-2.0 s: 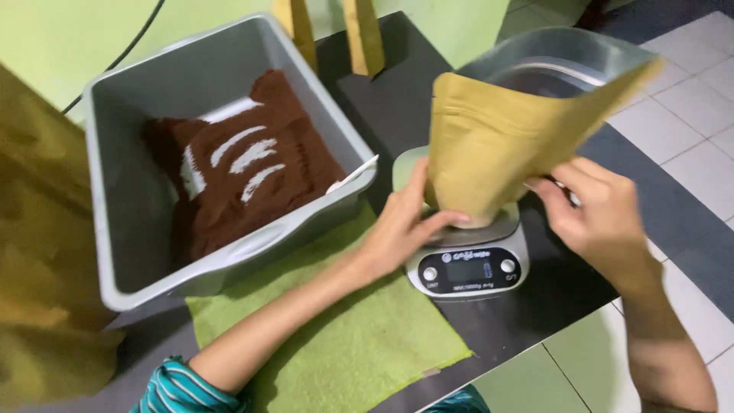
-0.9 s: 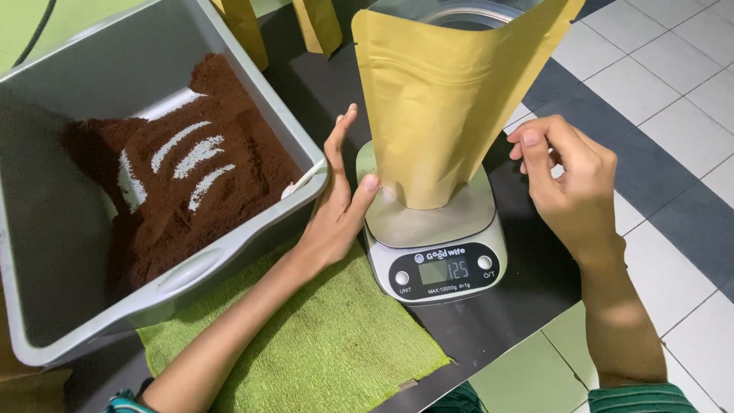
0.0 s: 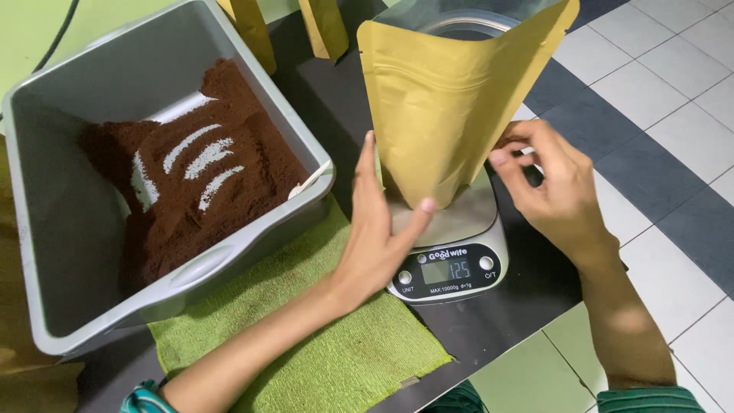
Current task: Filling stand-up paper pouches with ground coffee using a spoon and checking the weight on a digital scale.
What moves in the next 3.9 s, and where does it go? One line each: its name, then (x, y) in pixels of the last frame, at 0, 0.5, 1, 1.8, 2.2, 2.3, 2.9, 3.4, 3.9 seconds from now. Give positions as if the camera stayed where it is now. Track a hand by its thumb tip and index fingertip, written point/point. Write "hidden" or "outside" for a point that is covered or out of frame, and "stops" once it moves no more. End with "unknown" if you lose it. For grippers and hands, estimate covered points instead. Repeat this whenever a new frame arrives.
kraft paper pouch: (445, 106) (525, 78) outside outside outside outside (18, 109) (55, 114) (37, 112)
white plastic spoon: (310, 180) (310, 180) (300, 184) (255, 140) (235, 190) (232, 182) (228, 77) outside hidden
left hand: (431, 201)/(368, 135) (559, 310)/(376, 34) outside (40, 146)/outside (61, 145)/outside (55, 141)/outside (80, 149)/(2, 114) (118, 159)/(37, 112) (98, 151)/(21, 116)
right hand: (498, 153)/(501, 147) (568, 171)/(546, 183) (253, 208)/(259, 184) (269, 116)/(260, 122) (228, 185)/(227, 188) (230, 174)/(226, 178) (252, 73)/(248, 73) outside outside

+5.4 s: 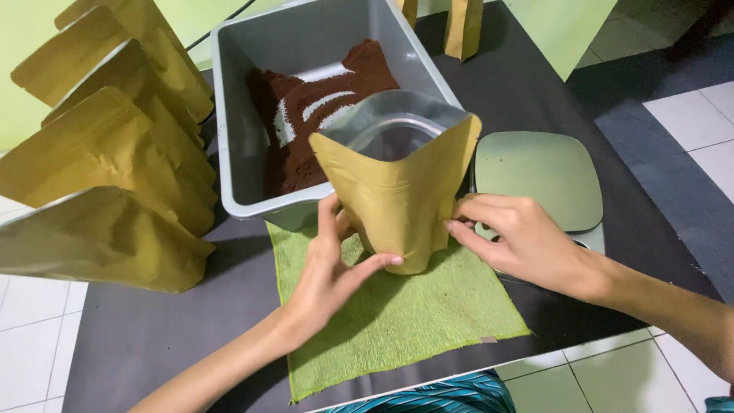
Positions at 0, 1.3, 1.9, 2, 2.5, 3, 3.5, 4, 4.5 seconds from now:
kraft paper pouch: (398, 189) (594, 94) (594, 94) (594, 94) (594, 94) (577, 156) (385, 227) (378, 230) (384, 233)
left hand: (400, 259)/(358, 195) (534, 161)/(504, 92) (518, 143)/(507, 97) (518, 143)/(507, 97) (521, 136)/(518, 108) (482, 205)/(490, 215) (343, 260)/(349, 258) (369, 300)/(357, 214) (379, 262)/(382, 242)
right hand: (452, 232)/(452, 225) (688, 128)/(683, 120) (675, 136)/(663, 140) (673, 137)/(660, 142) (621, 146)/(625, 146) (587, 219)/(591, 213) (439, 245)/(426, 237) (411, 291)/(408, 209) (412, 246)/(401, 232)

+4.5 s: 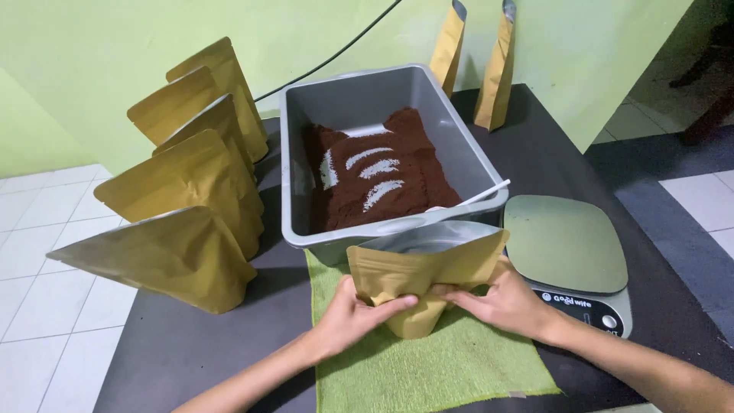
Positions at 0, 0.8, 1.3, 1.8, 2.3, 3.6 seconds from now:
kraft paper pouch: (422, 279) (423, 292) (419, 288) (417, 285) (414, 280) (286, 306)
left hand: (414, 305)/(415, 288) (419, 316)/(427, 290) (402, 284)/(393, 292) (378, 264)/(386, 266) (401, 266)/(399, 260) (200, 301)/(216, 273)
right hand: (442, 295)/(431, 281) (440, 308)/(431, 271) (467, 276)/(465, 261) (485, 256)/(488, 257) (459, 263)/(460, 252) (405, 221)/(406, 221)

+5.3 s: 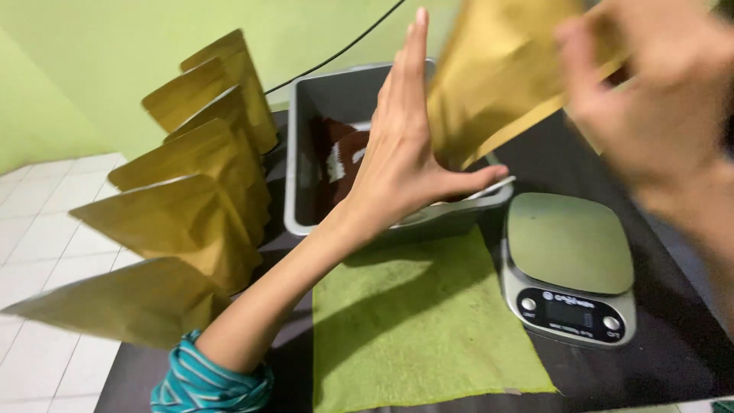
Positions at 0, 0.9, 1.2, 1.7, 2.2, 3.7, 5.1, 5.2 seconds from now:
white plastic spoon: (479, 193) (452, 189) (414, 100) (434, 136) (417, 216) (381, 176) (418, 158) (409, 172)
kraft paper pouch: (505, 75) (300, 18) (315, 24) (334, 47) (312, 53) (314, 57) (320, 61) (321, 61)
left hand: (506, 173)/(414, 27) (337, 49)/outside (336, 51)/(237, 3) (353, 61)/(263, 13) (326, 46)/(245, 7) (323, 48)/(254, 18) (335, 56)/(265, 21) (336, 54)/(270, 25)

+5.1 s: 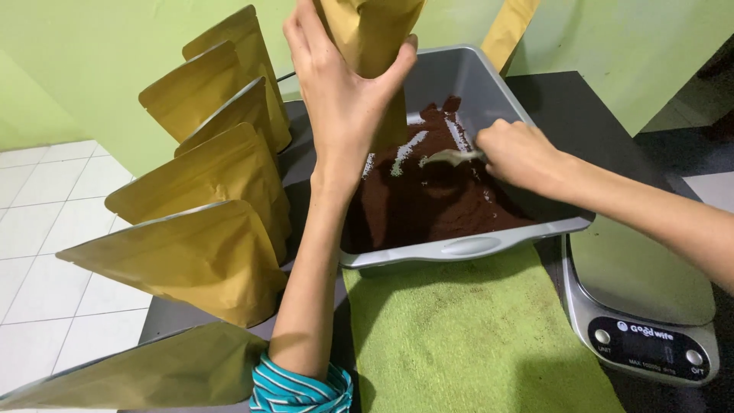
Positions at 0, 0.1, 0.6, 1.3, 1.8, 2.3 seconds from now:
white plastic spoon: (454, 157) (445, 173) (413, 217) (496, 156) (510, 32) hidden
kraft paper pouch: (373, 46) (374, 46) (384, 52) (387, 88) (406, 103) (382, 81)
left hand: (408, 41)/outside (410, 40)/outside (418, 56)/outside (406, 107)/(362, 65) (418, 135)/(389, 79) (403, 101)/(350, 57)
right hand: (500, 158)/(494, 156) (482, 173)/(471, 171) (426, 214)/(412, 221) (523, 154)/(506, 149) (545, 25)/(525, 35) (540, 23)/(538, 31)

